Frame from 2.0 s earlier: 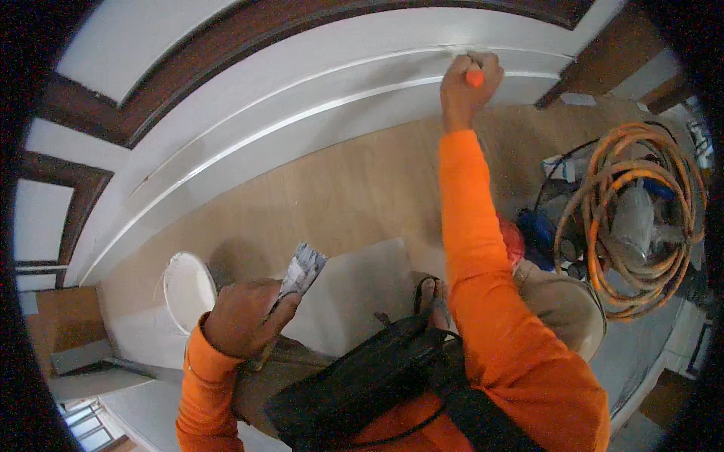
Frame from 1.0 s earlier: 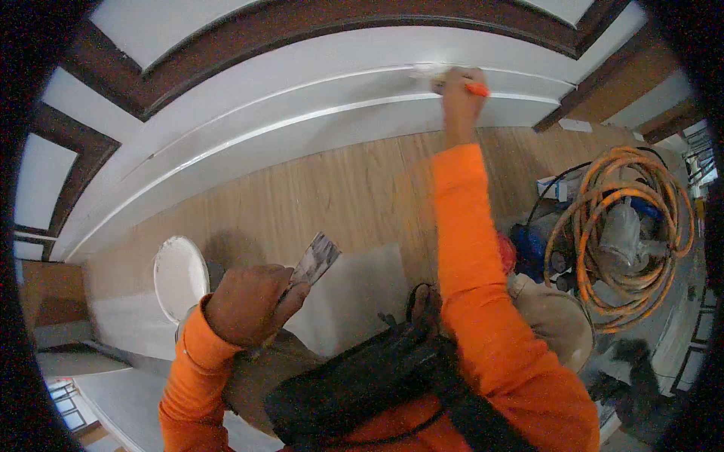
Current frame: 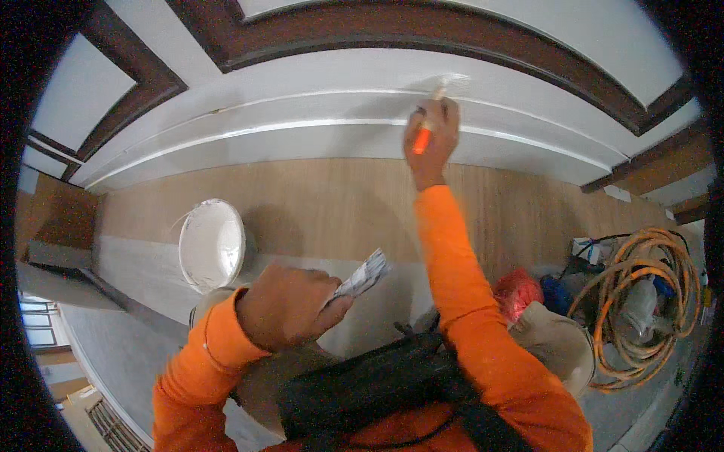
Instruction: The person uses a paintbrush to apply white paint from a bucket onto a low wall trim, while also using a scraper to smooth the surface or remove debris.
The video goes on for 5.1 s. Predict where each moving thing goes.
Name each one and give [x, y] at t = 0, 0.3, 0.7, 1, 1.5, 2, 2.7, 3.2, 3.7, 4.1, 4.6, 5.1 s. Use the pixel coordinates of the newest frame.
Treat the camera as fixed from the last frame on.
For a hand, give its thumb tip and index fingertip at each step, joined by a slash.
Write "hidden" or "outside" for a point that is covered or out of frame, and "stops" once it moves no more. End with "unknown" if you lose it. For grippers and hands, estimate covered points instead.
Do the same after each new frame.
paintbrush with orange handle: [436, 111] [273, 112] [449, 121] [401, 106] [206, 188] [228, 194] [231, 217] [246, 203] [288, 160] [543, 150] [557, 150] [487, 113]
metal scraper with gray and yellow handle: [339, 294] [301, 304] [298, 314] [294, 325] [291, 309] [258, 316] [288, 334] [306, 329] [294, 319] [361, 303] [384, 298] [380, 291]
left hand: [343, 304]/[322, 303] [304, 319]/[282, 319] [297, 333]/[281, 325] [291, 347]/[274, 336] [276, 348]/[277, 336] [255, 347]/[255, 338] [277, 355]/[276, 347] [293, 349]/[283, 342] [296, 339]/[276, 332] [363, 322]/[337, 314] [392, 308]/[362, 309] [390, 304]/[355, 305]
right hand: [420, 113]/[428, 105] [268, 126]/[267, 117] [435, 110]/[438, 109] [391, 96]/[401, 88] [199, 193]/[208, 187] [222, 193]/[233, 189] [227, 212]/[233, 213] [249, 187]/[250, 197] [313, 151]/[306, 153] [552, 164]/[545, 153] [565, 151]/[564, 146] [490, 105]/[494, 105]

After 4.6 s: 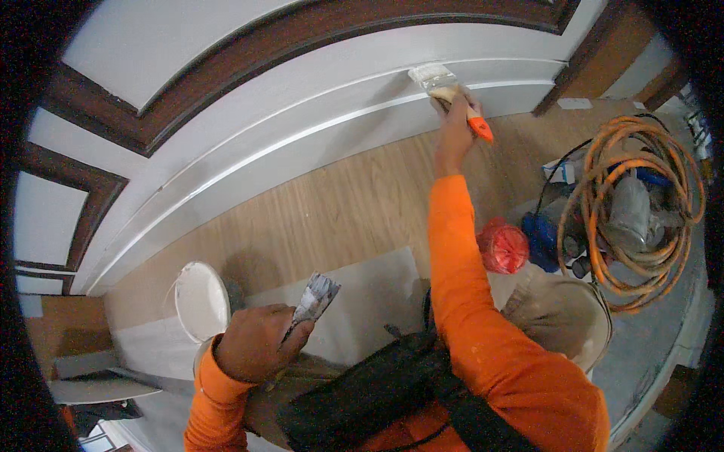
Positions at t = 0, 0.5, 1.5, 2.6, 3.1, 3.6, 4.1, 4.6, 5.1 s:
paintbrush with orange handle: [451, 99] [354, 105] [438, 77] [499, 77] [468, 87] [273, 139] [160, 215] [237, 189] [192, 291]
metal scraper with gray and yellow handle: [302, 319] [298, 313] [317, 307] [327, 301] [317, 315] [257, 365] [223, 392] [203, 332] [131, 329]
left hand: [308, 326]/[290, 333] [307, 323]/[284, 331] [324, 318]/[298, 321] [332, 313]/[314, 316] [324, 326]/[307, 326] [259, 381]/[250, 380] [223, 399]/[221, 395] [201, 335]/[207, 336] [121, 317]/[126, 317]
right hand: [459, 96]/[458, 91] [354, 96]/[357, 93] [438, 66]/[436, 67] [499, 68]/[492, 64] [470, 75]/[459, 73] [261, 133]/[262, 133] [154, 210]/[155, 219] [230, 184]/[234, 178] [192, 294]/[198, 284]

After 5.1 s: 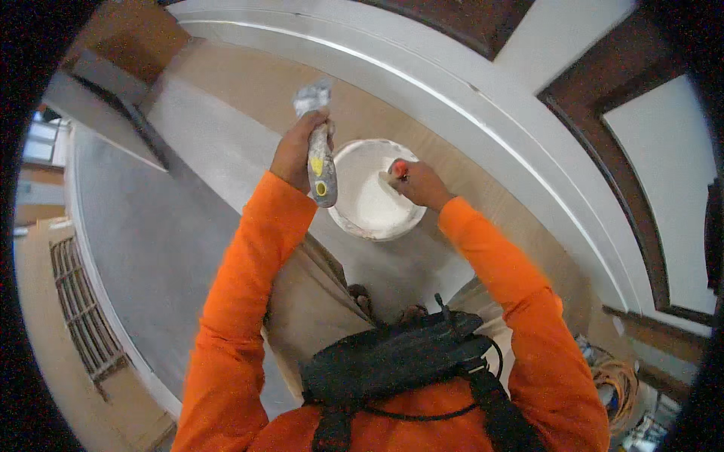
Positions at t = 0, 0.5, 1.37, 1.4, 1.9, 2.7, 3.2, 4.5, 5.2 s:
paintbrush with orange handle: [393, 176] [390, 177] [398, 209] [398, 211] [394, 212] [457, 157] [450, 102] [440, 88] [423, 80]
metal scraper with gray and yellow handle: [318, 145] [260, 154] [362, 112] [364, 113] [333, 100] [328, 101] stops
left hand: [320, 118]/[328, 127] [244, 113]/[254, 125] [368, 108]/[372, 101] [370, 112]/[373, 103] [335, 83]/[339, 89] [332, 84]/[338, 91] [332, 88]/[337, 96] stops
right hand: [393, 180]/[403, 178] [386, 176]/[396, 176] [397, 197]/[404, 205] [399, 198]/[407, 207] [407, 205]/[404, 206] [459, 166]/[456, 160] [455, 103]/[458, 100] [440, 88]/[440, 84] [412, 84]/[417, 77]

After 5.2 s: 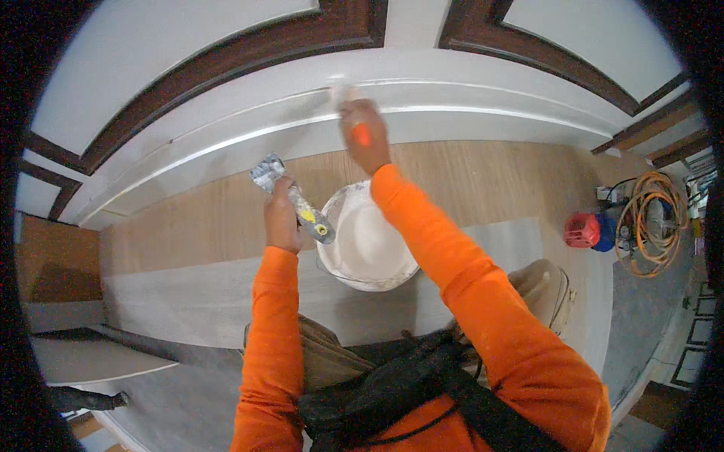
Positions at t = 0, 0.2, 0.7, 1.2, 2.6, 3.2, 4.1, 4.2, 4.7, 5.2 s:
paintbrush with orange handle: [352, 112] [431, 102] [321, 128] [381, 106] [424, 110] [463, 100] [404, 113] [434, 109] [506, 111] [453, 106]
metal scraper with gray and yellow handle: [293, 199] [292, 198] [295, 200] [296, 200] [297, 201] [301, 200] [317, 199] [318, 200] [301, 207] [312, 199]
left hand: [285, 177]/[296, 182] [285, 177]/[296, 180] [286, 179]/[299, 184] [289, 180]/[301, 185] [294, 180]/[302, 184] [299, 176]/[306, 180] [321, 182]/[322, 190] [322, 184]/[321, 190] [306, 189]/[307, 188] [317, 182]/[317, 184]
right hand: [346, 122]/[344, 113] [425, 102]/[428, 94] [329, 125]/[323, 123] [383, 100]/[379, 97] [414, 106]/[412, 100] [468, 93]/[462, 89] [404, 111]/[400, 108] [433, 104]/[428, 99] [496, 102]/[500, 99] [451, 99]/[446, 95]

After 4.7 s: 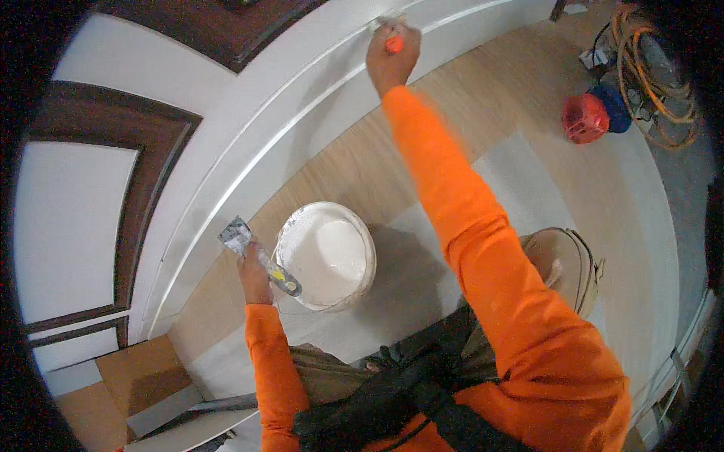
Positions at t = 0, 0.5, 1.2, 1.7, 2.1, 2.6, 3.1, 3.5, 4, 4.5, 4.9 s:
paintbrush with orange handle: [391, 33] [331, 72] outside [288, 127] [196, 253] [266, 148] [258, 207] [331, 227] [318, 246] [327, 260] [331, 269]
metal scraper with gray and yellow handle: [260, 258] [267, 244] [245, 312] [226, 353] [220, 327] [232, 316] [242, 292] [220, 312] [218, 315] [206, 317] [184, 325]
left hand: [252, 242]/[259, 237] [260, 228]/[267, 227] [233, 296]/[244, 300] [211, 342]/[226, 344] [214, 318]/[226, 324] [225, 310]/[238, 314] [235, 286]/[239, 279] [211, 304]/[221, 304] [207, 307]/[216, 308] [193, 307]/[205, 306] [173, 315]/[185, 316]
right hand: [371, 32]/[375, 25] [323, 67]/[317, 67] outside [283, 141]/[276, 131] [206, 253]/[199, 248] [261, 157]/[262, 144] [250, 211]/[261, 208] [324, 232]/[336, 223] [308, 250]/[326, 243] [321, 256]/[332, 257] [330, 262]/[336, 256]

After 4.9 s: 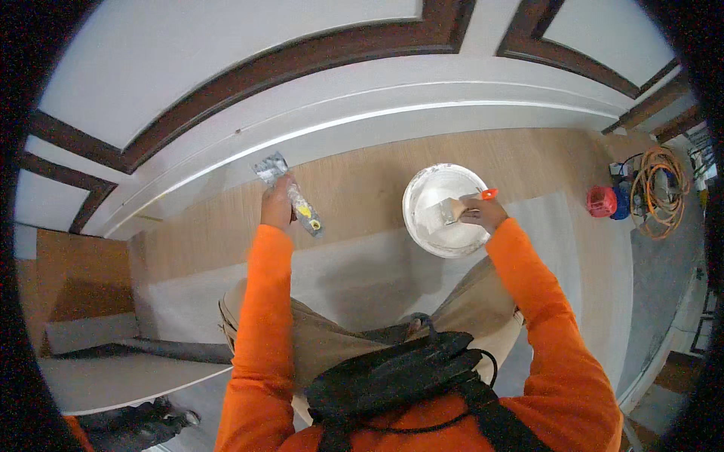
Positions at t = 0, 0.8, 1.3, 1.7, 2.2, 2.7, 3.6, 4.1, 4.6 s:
paintbrush with orange handle: [459, 208] [508, 215] [484, 232] [503, 213] [513, 202] [394, 133] [396, 103] [305, 138] [411, 94]
metal scraper with gray and yellow handle: [290, 194] [274, 197] [271, 193] [274, 193] [276, 188] stops
left hand: [287, 175]/[296, 185] [267, 173]/[275, 187] [266, 172]/[275, 188] [269, 172]/[276, 187] [270, 167]/[278, 181] [266, 163]/[275, 175] [265, 165]/[274, 172] stops
right hand: [467, 201]/[464, 201] [520, 217]/[514, 217] [484, 221]/[487, 229] [513, 200]/[509, 209] [522, 198]/[518, 196] [407, 133]/[401, 128] [392, 102]/[395, 98] [303, 139]/[305, 133] [411, 91]/[411, 88]

